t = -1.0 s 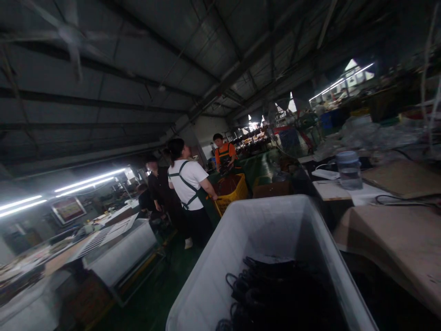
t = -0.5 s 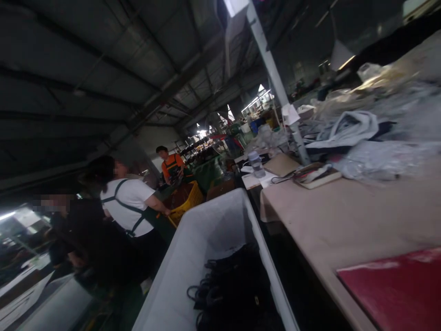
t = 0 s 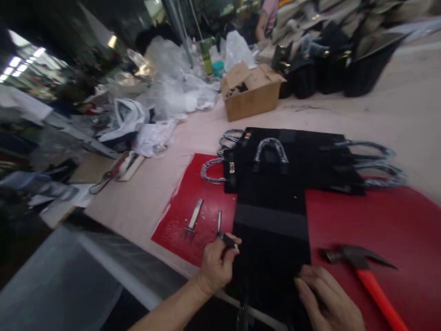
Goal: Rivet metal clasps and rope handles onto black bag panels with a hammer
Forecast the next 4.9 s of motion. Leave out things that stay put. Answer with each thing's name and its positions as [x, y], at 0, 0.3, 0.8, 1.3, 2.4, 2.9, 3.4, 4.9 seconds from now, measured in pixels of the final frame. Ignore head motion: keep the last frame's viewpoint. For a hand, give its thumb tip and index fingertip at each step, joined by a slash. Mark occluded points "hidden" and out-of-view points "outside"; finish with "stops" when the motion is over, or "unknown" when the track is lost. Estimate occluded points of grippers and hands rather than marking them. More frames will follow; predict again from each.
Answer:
black bag panel with rope handles and gold clasp: [270, 221] [290, 236] [283, 238] [287, 230] [292, 236] [291, 238] [295, 252] [289, 248]
black metal punch rod: [228, 241] [241, 239] [237, 235] [253, 265] [261, 283] [251, 273] [250, 277] [257, 275]
left hand: [233, 249]/[240, 242] [249, 250]/[252, 243] [247, 251]/[248, 242] [262, 285]/[262, 271] [270, 302]/[276, 297] [266, 294]/[268, 282] [266, 306]/[264, 286] [273, 302]/[264, 273]
right hand: [304, 289]/[300, 290] [334, 306]/[333, 317] outside outside outside outside outside outside

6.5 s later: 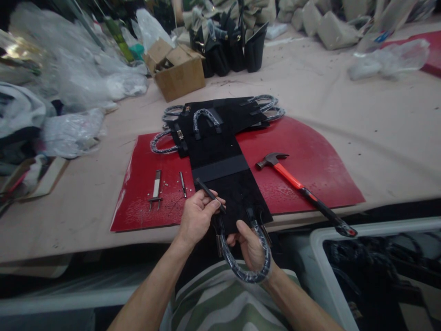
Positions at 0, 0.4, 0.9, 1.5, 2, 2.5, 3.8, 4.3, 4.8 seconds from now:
black metal punch rod: [210, 194] [215, 193] [214, 196] [218, 198] [219, 203] [223, 197] [171, 190] [160, 183] [163, 184]
left hand: [223, 199]/[217, 194] [228, 198]/[222, 192] [226, 202]/[221, 197] [228, 206]/[226, 200] [228, 210]/[229, 204] [228, 206]/[231, 201] [186, 193]/[180, 189] [164, 190]/[160, 184] [163, 195]/[163, 189]
right hand: [237, 219]/[229, 233] [233, 220]/[231, 234] [234, 222]/[232, 233] [233, 221]/[231, 235] [231, 220]/[229, 232] [230, 216]/[225, 227] [247, 221]/[244, 229] [243, 224]/[239, 228] [244, 218]/[246, 226]

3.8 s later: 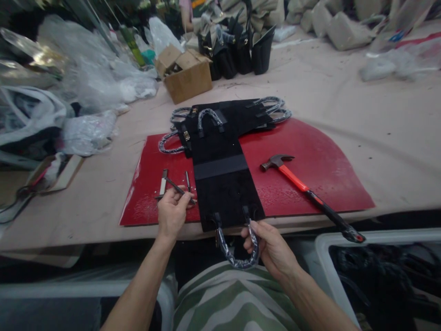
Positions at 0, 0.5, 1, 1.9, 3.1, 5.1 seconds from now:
black bag panel with rope handles and gold clasp: [222, 167] [220, 167] [218, 168] [225, 169] [225, 168] [124, 173]
black metal punch rod: [177, 188] [166, 181] [170, 183] [167, 188] stops
left hand: [191, 192]/[186, 188] [170, 188]/[167, 183] [169, 193]/[169, 187] [207, 222]/[214, 215] [202, 199]/[205, 195] [113, 191]/[104, 189]
right hand: [250, 221]/[246, 230] [245, 224]/[242, 228] [247, 218]/[248, 227] [260, 220]/[253, 235] [256, 220]/[249, 222] [258, 206]/[258, 197]

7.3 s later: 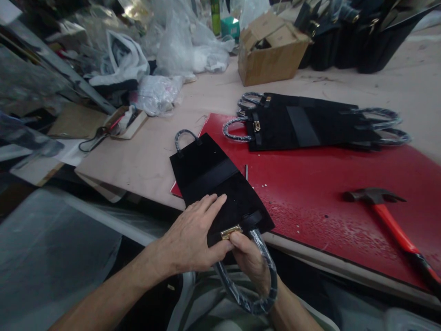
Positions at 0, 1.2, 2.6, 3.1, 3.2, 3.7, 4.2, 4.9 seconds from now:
black bag panel with rope handles and gold clasp: [211, 179] [207, 178] [207, 185] [210, 182] [211, 183] [210, 196] [226, 190] [217, 242]
left hand: [228, 239]/[227, 198] [231, 234]/[221, 209] [223, 236]/[226, 210] [222, 231]/[223, 217] [222, 232]/[221, 222] [234, 196]/[234, 173] [236, 218]/[248, 206] [208, 188]/[210, 171]
right hand: [232, 231]/[223, 215] [230, 227]/[231, 237] [228, 229]/[221, 206] [233, 241]/[238, 254] [238, 245]/[246, 255] [264, 241]/[254, 241] [269, 243]/[265, 244] [294, 274]/[296, 269]

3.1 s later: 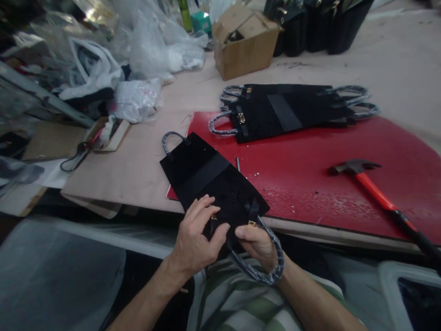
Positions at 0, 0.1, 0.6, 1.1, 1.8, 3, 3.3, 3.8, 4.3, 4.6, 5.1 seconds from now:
black bag panel with rope handles and gold clasp: [204, 178] [208, 179] [242, 201] [264, 195] [275, 297] outside [258, 309] [236, 312] [239, 313] [236, 314] [242, 327]
left hand: [222, 223]/[221, 210] [222, 224]/[221, 215] [229, 187]/[225, 166] [233, 208]/[243, 195] [202, 185]/[202, 168] [224, 233]/[230, 199] [235, 269]/[241, 213] [236, 286]/[232, 247] [234, 268]/[238, 228] [223, 231]/[230, 230] [219, 226]/[227, 219]
right hand: [234, 231]/[241, 242] [240, 233]/[249, 241] [263, 225]/[254, 226] [267, 225]/[264, 227] [293, 249]/[295, 244] [263, 228]/[251, 215] [271, 246]/[255, 229] [257, 252]/[246, 240] [263, 256]/[246, 238] [249, 253]/[244, 231] [243, 251]/[247, 225]

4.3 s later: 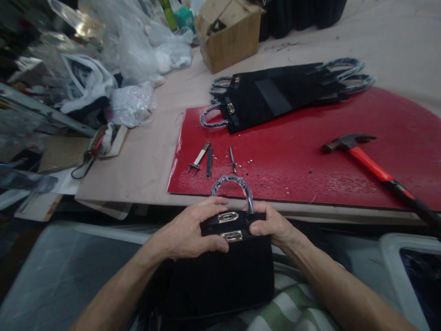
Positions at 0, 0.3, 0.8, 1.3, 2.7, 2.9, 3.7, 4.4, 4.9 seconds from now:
black bag panel with rope handles and gold clasp: [222, 273] [217, 270] [219, 276] [221, 268] [158, 166] [156, 159] [151, 138] [162, 138] [162, 138]
black bag panel with rope handles and gold clasp: [273, 97] [273, 97] [273, 97] [273, 97] [273, 97] [273, 97] [273, 97] [293, 91] [291, 124]
left hand: [228, 246]/[231, 211] [216, 215]/[224, 213] [212, 210]/[220, 203] [215, 208]/[223, 201] [133, 183]/[139, 183] unknown
right hand: [253, 232]/[240, 219] [242, 232]/[238, 214] [236, 230]/[241, 208] [242, 212]/[241, 206] [232, 143]/[239, 119] [247, 164]/[248, 153] [293, 168]/[294, 159] [302, 169]/[301, 160] [366, 161]/[368, 152]

